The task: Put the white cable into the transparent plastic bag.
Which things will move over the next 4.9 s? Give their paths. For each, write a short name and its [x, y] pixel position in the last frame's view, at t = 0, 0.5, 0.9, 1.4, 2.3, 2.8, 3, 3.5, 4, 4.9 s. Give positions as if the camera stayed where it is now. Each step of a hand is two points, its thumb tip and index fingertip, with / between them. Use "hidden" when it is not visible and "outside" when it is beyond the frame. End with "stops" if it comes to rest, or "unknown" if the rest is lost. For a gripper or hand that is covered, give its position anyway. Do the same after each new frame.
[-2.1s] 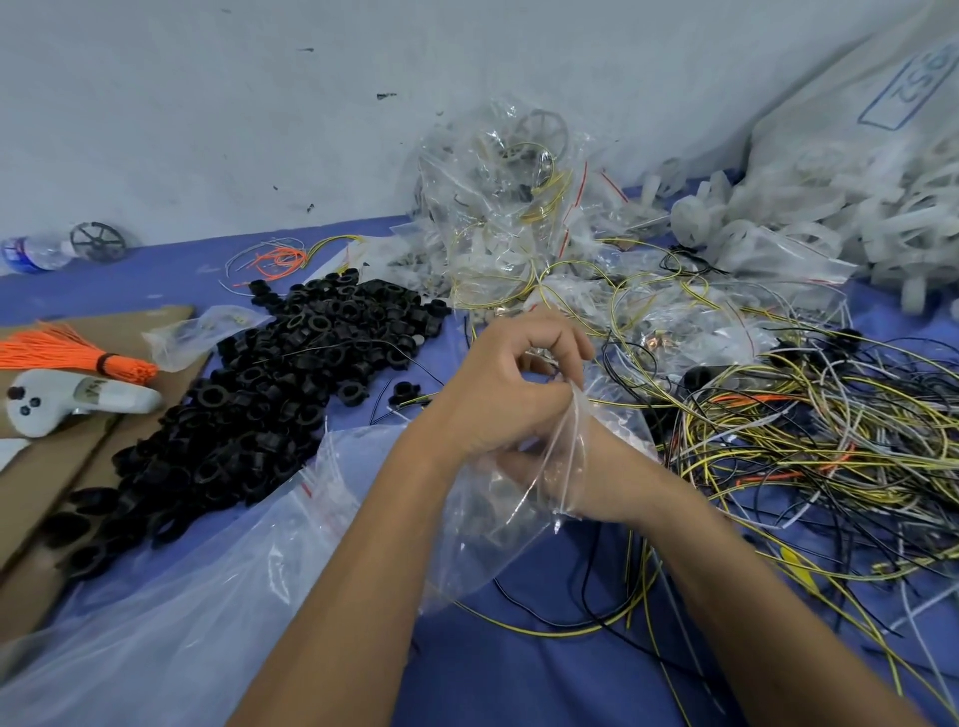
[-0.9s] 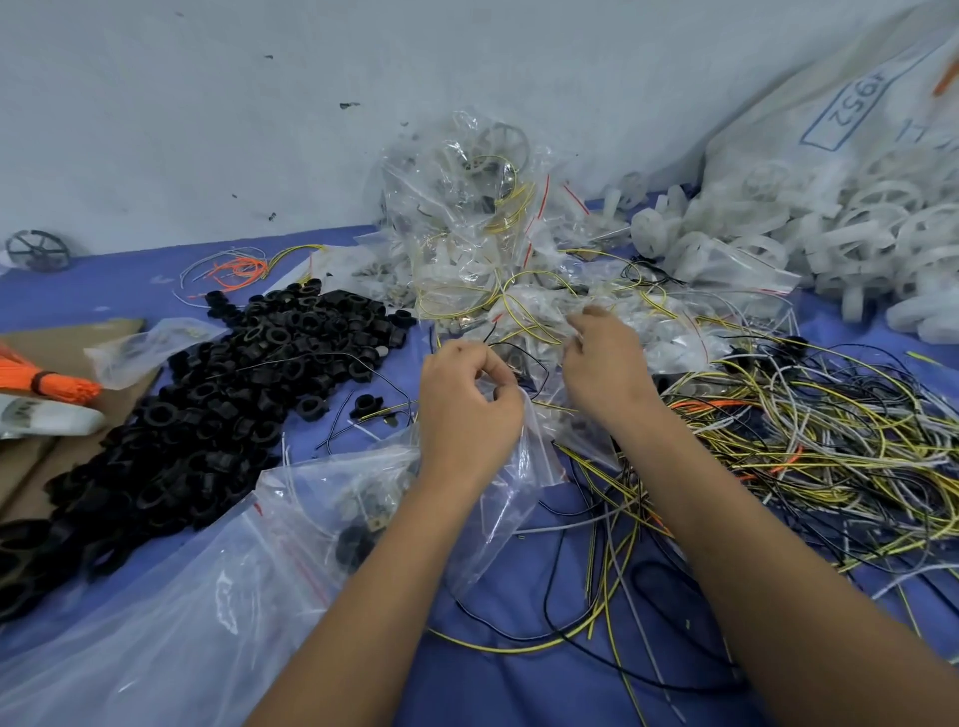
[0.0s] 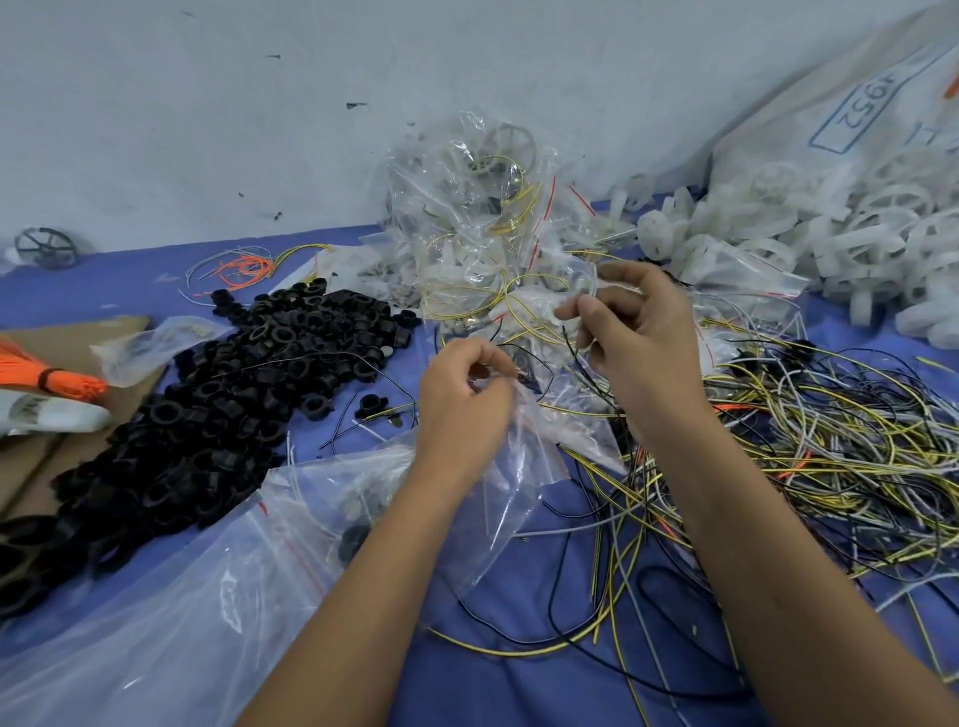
transparent zip bag with red seal: [457, 507] [440, 515] [457, 510] [457, 510] [439, 508] [453, 518] [443, 519] [452, 514] [453, 535] [457, 526]
coiled white cable: [569, 292] [523, 374] [488, 304] [557, 360] [510, 422] [465, 503] [447, 508] [450, 510] [453, 527] [480, 527]
thin black cable: hidden hidden hidden hidden hidden hidden hidden hidden [555, 385] [613, 313]
small black ring part: [355, 543] hidden hidden hidden [354, 541] hidden hidden hidden hidden [347, 524]
left hand: [498, 389]/[516, 375] [496, 344]/[511, 353] [467, 322]/[476, 327] [519, 350]/[531, 344] [475, 404]/[494, 391] [523, 406]/[552, 402] [519, 404]/[534, 392] [492, 401]/[527, 399] [506, 447]/[514, 465] [494, 394]/[500, 400]
right hand: [589, 302]/[597, 279] [573, 345]/[562, 348] [559, 392]/[556, 395] [596, 336]/[590, 341] [526, 425]/[530, 443] [493, 460]/[504, 439] [475, 474]/[480, 459] [513, 423]/[517, 439] [561, 409]/[558, 408] [624, 332]/[611, 327]

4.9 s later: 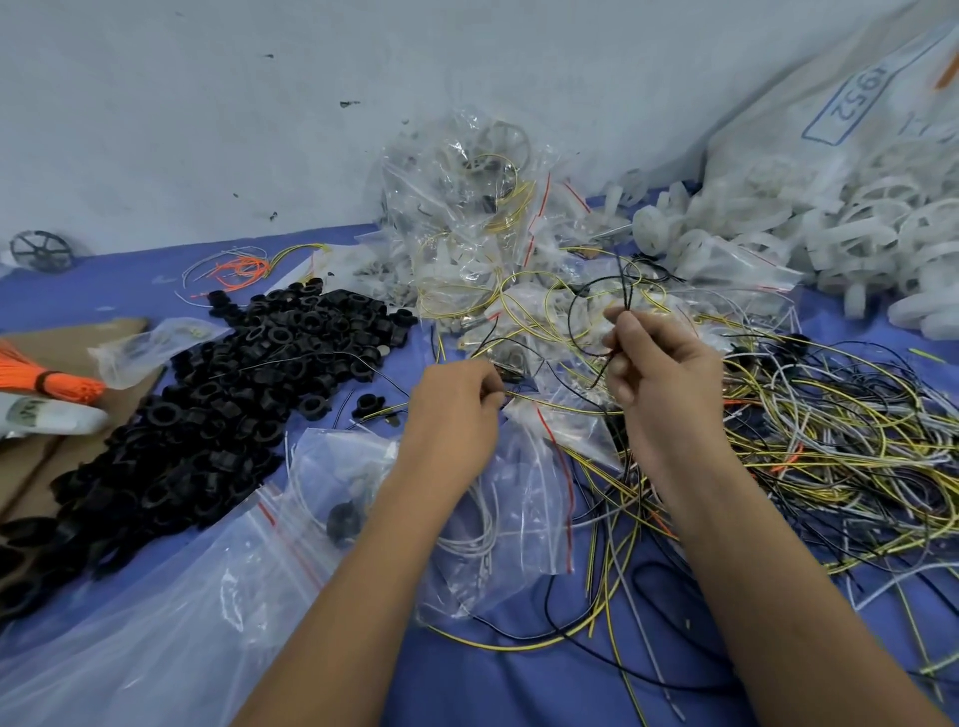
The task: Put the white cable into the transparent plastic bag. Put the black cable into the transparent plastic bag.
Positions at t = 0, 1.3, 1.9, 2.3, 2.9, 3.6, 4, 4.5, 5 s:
thin black cable: [607, 307] [709, 295] [692, 303] [575, 306] [507, 380] [515, 370] [525, 324] [527, 317] [520, 320]
left hand: [490, 391]/[496, 396] [603, 455]/[586, 455] [592, 449]/[587, 440] [510, 308]/[499, 316] [431, 279]/[441, 304] [501, 378]/[504, 376] [497, 317]/[495, 314] [504, 313]/[502, 312] [489, 321]/[484, 327]
right hand: [618, 326]/[605, 321] [723, 300]/[704, 284] [695, 300]/[688, 292] [609, 332]/[600, 319] [542, 381]/[543, 360] [523, 376]/[526, 368] [542, 342]/[519, 358] [557, 337]/[517, 354] [538, 355]/[522, 353]

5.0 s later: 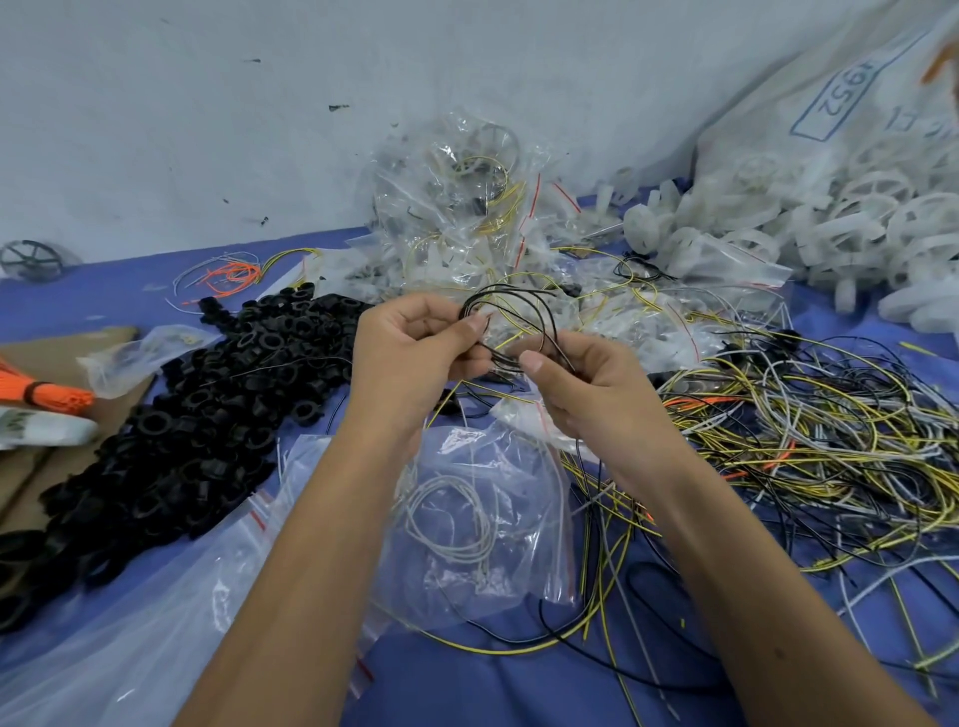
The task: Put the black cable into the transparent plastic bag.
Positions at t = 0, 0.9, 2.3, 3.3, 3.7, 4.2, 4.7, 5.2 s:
transparent zip bag with red seal: [447, 525] [447, 525] [447, 525] [442, 510] [446, 501] [447, 523] [435, 482] [438, 484]
coiled white cable: [448, 519] [448, 519] [448, 519] [455, 501] [450, 495] [451, 515] [451, 474] [443, 474]
thin black cable: [509, 322] [507, 344] [510, 333] [558, 319] [694, 257] [629, 298] [523, 342] [504, 383]
left hand: [479, 324]/[474, 329] [475, 338]/[467, 335] [479, 331]/[501, 308] [491, 428]/[509, 420] [469, 417]/[490, 405] [486, 443]/[506, 436] [451, 383]/[474, 370] [458, 381]/[484, 370]
right hand: [528, 357]/[513, 355] [554, 327]/[522, 367] [545, 334]/[526, 329] [592, 318]/[593, 330] [668, 289]/[667, 289] [631, 323]/[630, 342] [564, 336]/[566, 352] [520, 373]/[523, 388]

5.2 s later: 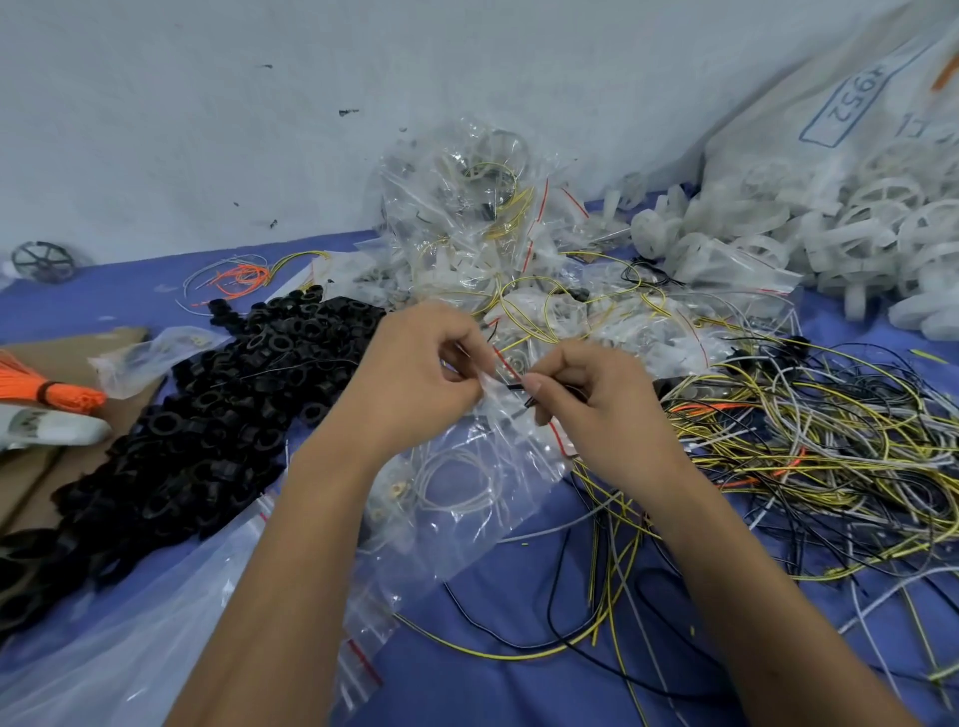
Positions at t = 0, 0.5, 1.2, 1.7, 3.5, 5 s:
transparent zip bag with red seal: [447, 487] [467, 505] [446, 501] [443, 515] [458, 516] [460, 519]
coiled white cable: [457, 478] [464, 497] [483, 507] [466, 514] [472, 509] [455, 519]
thin black cable: [512, 387] [511, 438] [464, 470] [440, 485] [469, 489] [457, 504]
small black ring part: hidden hidden [358, 527] [338, 533] hidden hidden
left hand: [466, 384]/[493, 374] [503, 407]/[531, 396] [412, 420]/[417, 407] [452, 440]/[455, 429] [522, 410]/[523, 403] [525, 440]/[524, 429]
right hand: [529, 378]/[531, 393] [508, 410]/[502, 417] [511, 448]/[502, 434] [502, 471]/[473, 430] [541, 437]/[532, 427] [562, 372]/[543, 368]

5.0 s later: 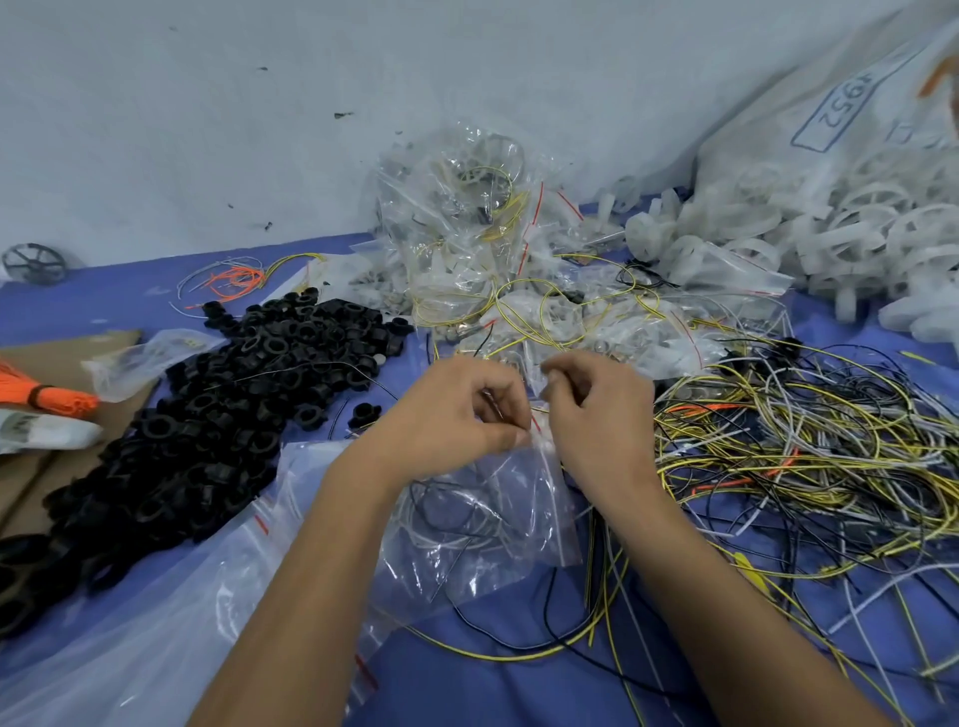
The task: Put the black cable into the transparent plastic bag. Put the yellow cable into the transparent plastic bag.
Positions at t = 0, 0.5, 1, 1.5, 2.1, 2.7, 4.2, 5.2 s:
thin yellow cable: [539, 316] [536, 313] [544, 300] [534, 301] [523, 305] [527, 302] [469, 264] [487, 343]
left hand: [522, 442]/[520, 432] [528, 455]/[529, 451] [528, 450]/[529, 446] [526, 448]/[528, 445] [526, 447]/[525, 447] [529, 409]/[526, 407] [439, 286]/[464, 314] [444, 338]/[448, 345]
right hand: [558, 375]/[539, 370] [563, 352]/[559, 348] [557, 306]/[579, 332] [551, 304]/[554, 315] [546, 339]/[539, 335] [544, 341]/[545, 333] [499, 205]/[517, 267] [516, 319]/[564, 353]

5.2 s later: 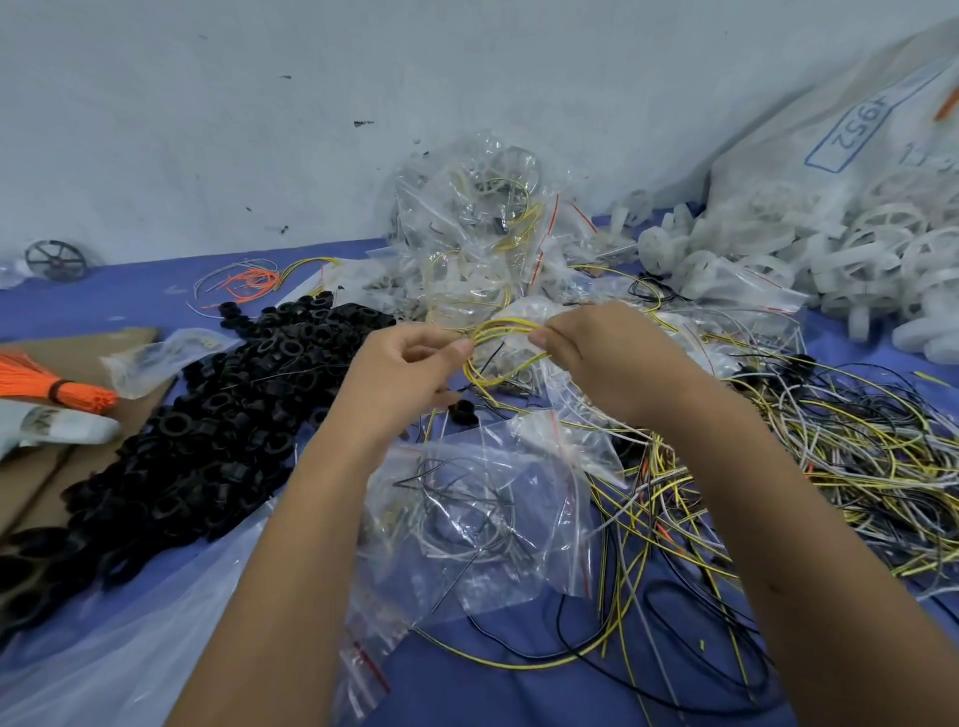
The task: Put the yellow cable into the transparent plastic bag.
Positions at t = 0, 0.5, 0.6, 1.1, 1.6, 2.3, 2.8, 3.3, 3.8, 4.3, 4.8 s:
transparent zip bag with red seal: [465, 525] [465, 525] [465, 525] [465, 525] [465, 525] [465, 525] [465, 525] [465, 525] [479, 525] [472, 527] [471, 503]
coiled white cable: [460, 529] [460, 529] [460, 529] [460, 529] [460, 529] [460, 529] [460, 529] [460, 529] [468, 529] [464, 528] [461, 508]
thin black cable: [468, 510] [468, 510] [468, 510] [468, 510] [468, 510] [468, 510] [468, 510] [468, 510] [497, 516] [490, 515] [490, 492]
thin yellow cable: [505, 352] [515, 394] [516, 379] [519, 412] [535, 413] [507, 354] [548, 363] [614, 347] [713, 297] [699, 315] [614, 362]
left hand: [462, 346]/[465, 353] [501, 373]/[504, 393] [498, 351]/[504, 374] [531, 375]/[510, 374] [532, 400]/[537, 398] [511, 349]/[513, 346] [524, 354]/[525, 351] [544, 365]/[560, 377] [519, 444]/[567, 454] [520, 465]/[553, 466] [506, 431]/[517, 419]
right hand: [534, 329]/[581, 365] [504, 349]/[530, 385] [523, 319]/[557, 365] [519, 351]/[556, 385] [508, 335]/[548, 376] [529, 351]/[503, 325] [557, 352]/[542, 329] [624, 343]/[618, 341] [716, 303]/[709, 304] [695, 329]/[690, 327] [620, 368]/[617, 369]

